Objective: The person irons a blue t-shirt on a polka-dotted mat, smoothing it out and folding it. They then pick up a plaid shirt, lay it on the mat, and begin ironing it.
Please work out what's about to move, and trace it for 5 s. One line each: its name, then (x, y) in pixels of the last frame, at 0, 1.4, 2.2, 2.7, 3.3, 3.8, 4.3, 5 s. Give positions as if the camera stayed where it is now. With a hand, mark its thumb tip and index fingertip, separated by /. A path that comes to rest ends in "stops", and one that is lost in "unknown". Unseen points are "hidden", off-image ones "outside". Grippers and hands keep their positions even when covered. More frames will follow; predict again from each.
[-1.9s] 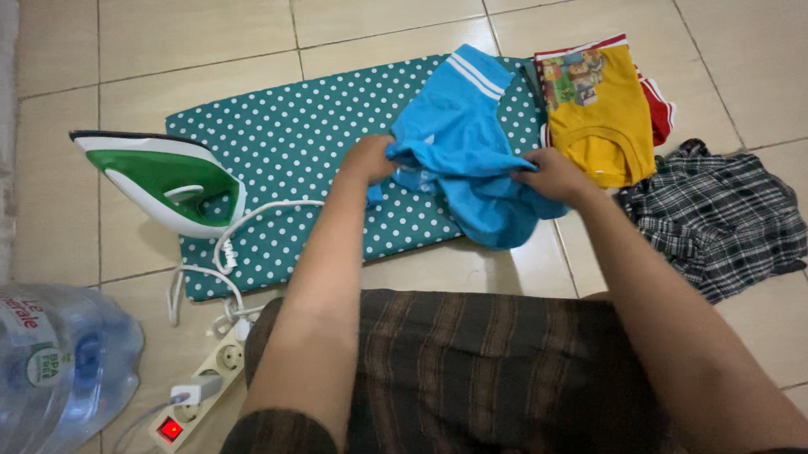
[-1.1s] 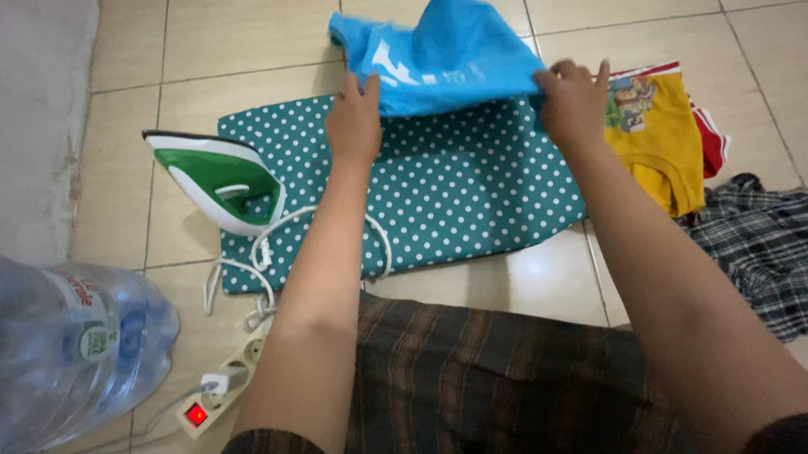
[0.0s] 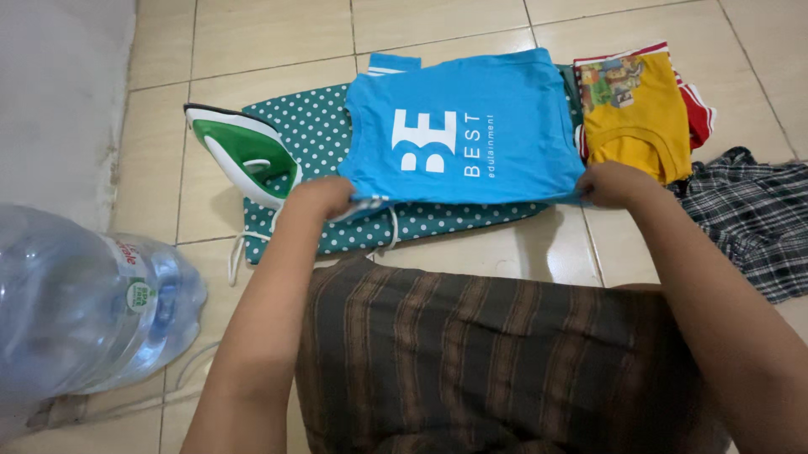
blue t-shirt: (460, 132) (450, 111) (435, 117) (441, 126) stops
green and white iron: (247, 156) (247, 156) (247, 156) (213, 144) (274, 128) (426, 164) (451, 171) (542, 180)
left hand: (359, 204)/(354, 200) (333, 145)/(330, 143) (343, 148)/(332, 126) (238, 168)/(205, 156) (225, 177)/(213, 161) (319, 169)/(319, 159) (384, 164)/(378, 144) (426, 180)/(415, 150)
right hand: (589, 197)/(579, 193) (577, 142)/(580, 142) (546, 143)/(545, 130) (286, 190)/(276, 170) (271, 165)/(272, 145) (410, 130)/(417, 142) (435, 129)/(450, 148) (537, 136)/(553, 158)

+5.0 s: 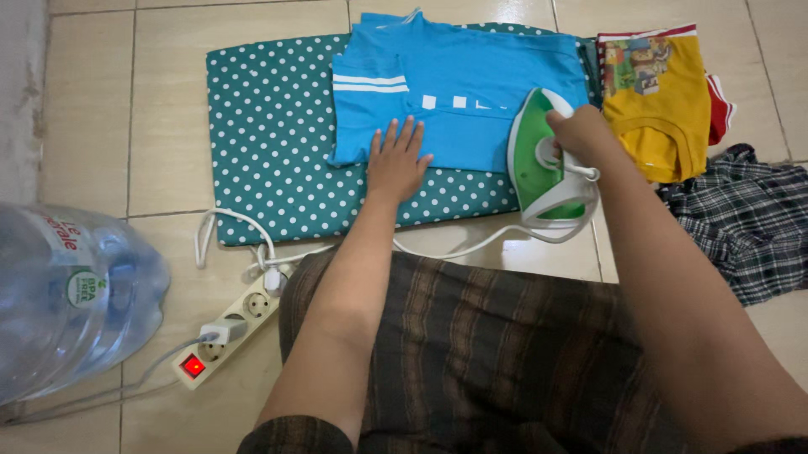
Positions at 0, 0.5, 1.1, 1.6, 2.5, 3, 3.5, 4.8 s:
green and white iron: (550, 164) (552, 173) (446, 152) (531, 157) (496, 152) (409, 156) (415, 140) (557, 165)
left hand: (430, 156)/(420, 122) (405, 136)/(386, 113) (360, 129)/(347, 103) (423, 147)/(420, 118) (345, 120)/(335, 103) (353, 145)/(348, 151) (346, 144)/(343, 148) (421, 154)/(412, 126)
right hand: (551, 117)/(564, 141) (552, 127)/(565, 151) (426, 109)/(447, 129) (523, 110)/(539, 135) (496, 107)/(507, 133) (380, 113)/(405, 133) (390, 94)/(414, 119) (558, 116)/(579, 141)

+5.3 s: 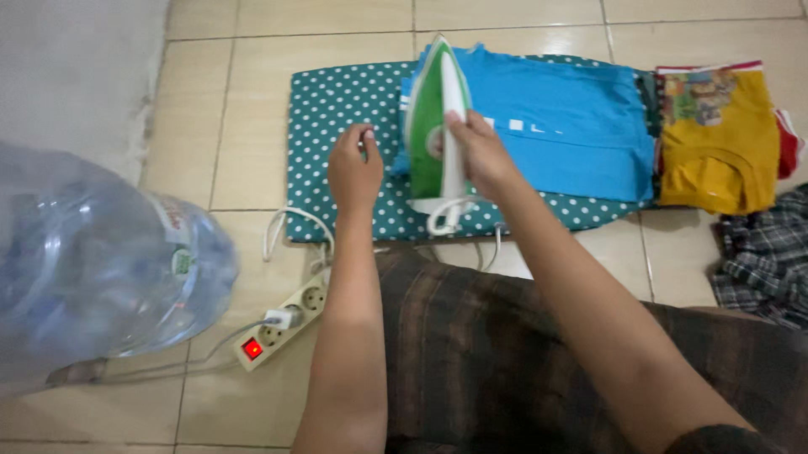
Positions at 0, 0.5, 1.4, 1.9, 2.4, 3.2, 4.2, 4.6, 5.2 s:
blue t-shirt: (528, 126) (528, 126) (528, 126) (519, 120) (525, 138) (520, 129) (513, 162) stops
green and white iron: (438, 129) (322, 111) (314, 125) (314, 125) (314, 125) (314, 125) (314, 125) (315, 117) (369, 112)
left hand: (369, 131)/(371, 130) (316, 158)/(319, 142) (426, 169)/(436, 147) (434, 172)/(440, 165) (445, 176)/(448, 171) (475, 79)/(487, 59) (415, 171)/(411, 162) (347, 158)/(327, 142) (316, 160)/(306, 141)
right hand: (451, 114)/(441, 119) (328, 164)/(328, 146) (557, 198)/(552, 161) (593, 188)/(593, 178) (595, 203)/(596, 197) (606, 103)/(614, 84) (617, 190)/(614, 188) (386, 191)/(382, 162) (358, 143)/(363, 116)

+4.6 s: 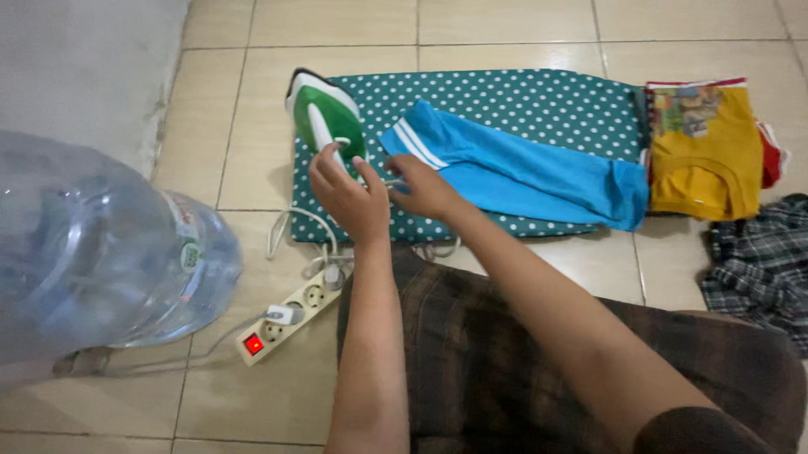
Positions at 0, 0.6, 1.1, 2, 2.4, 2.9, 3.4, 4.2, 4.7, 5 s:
green and white iron: (326, 122) (375, 120) (505, 170) (514, 179) (540, 178) (584, 190) (569, 183) (489, 178) (556, 189) (581, 192)
left hand: (356, 159)/(338, 144) (328, 159)/(319, 142) (384, 147)/(374, 153) (397, 157)/(380, 145) (466, 168)/(460, 139) (463, 167)/(452, 140) (434, 154)/(420, 128) (382, 153)/(375, 156) (382, 166)/(363, 158) (413, 156)/(392, 130)
right hand: (391, 194)/(387, 166) (365, 147)/(370, 123) (501, 132)/(502, 146) (509, 137)/(521, 151) (537, 134)/(549, 148) (590, 148)/(607, 166) (565, 145)/(587, 156) (481, 136)/(497, 145) (556, 144)/(572, 159) (583, 151)/(597, 168)

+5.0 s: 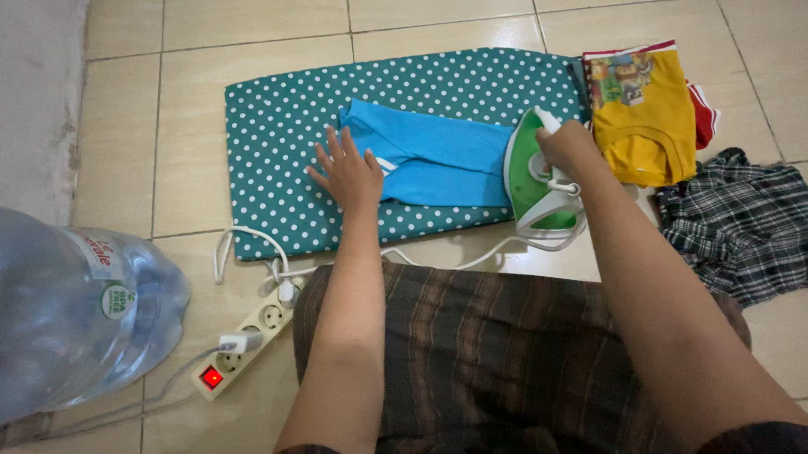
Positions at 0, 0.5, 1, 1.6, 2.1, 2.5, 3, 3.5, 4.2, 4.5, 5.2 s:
blue t-shirt: (448, 161) (448, 161) (448, 161) (448, 161) (448, 161) (469, 159) (534, 150) (478, 144) (464, 162) stops
green and white iron: (543, 174) (547, 180) (443, 137) (258, 123) (250, 139) stops
left hand: (368, 153)/(343, 128) (386, 163)/(366, 142) (302, 147)/(299, 141) (293, 184)/(277, 171) (297, 185)/(233, 163) (426, 162)/(410, 123) (492, 174)/(476, 142) (405, 137)/(420, 141) (466, 171)/(464, 139) (461, 165)/(444, 137) (439, 142)/(422, 114)
right hand: (540, 132)/(557, 148) (548, 141)/(564, 155) (448, 95)/(449, 115) (265, 179)/(269, 152) (469, 140)/(473, 143) (561, 168)/(602, 174) (648, 124)/(667, 119) (425, 164)/(432, 143) (507, 166)/(523, 132) (478, 180)/(486, 144) (461, 167)/(468, 134)

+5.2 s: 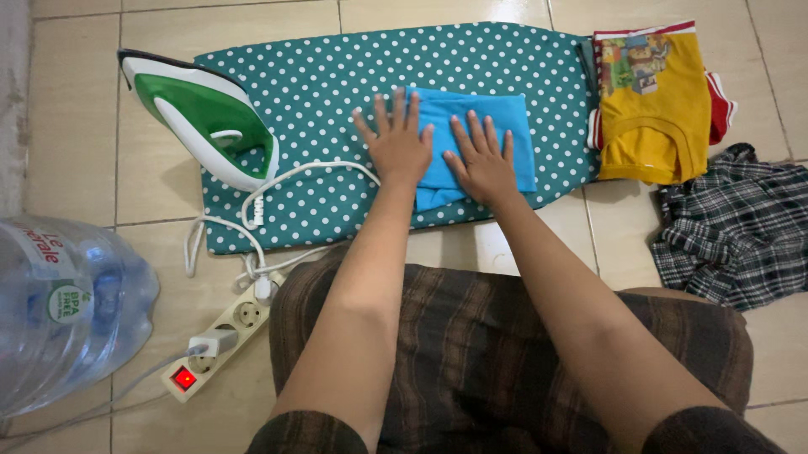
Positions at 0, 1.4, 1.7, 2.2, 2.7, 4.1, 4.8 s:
green and white iron: (205, 122) (353, 93) (471, 155) (472, 153) (499, 160) (360, 126) (281, 108)
left hand: (424, 127)/(407, 95) (228, 155)/(222, 137) (378, 144)/(379, 125) (420, 156)/(420, 130) (421, 165)/(422, 143) (312, 131)/(315, 122) (306, 134)/(292, 129)
right hand: (446, 155)/(455, 119) (386, 45)/(383, 63) (470, 99)/(477, 128) (466, 100)/(486, 120) (498, 111)/(514, 135) (383, 101)/(374, 113) (334, 163)/(331, 135)

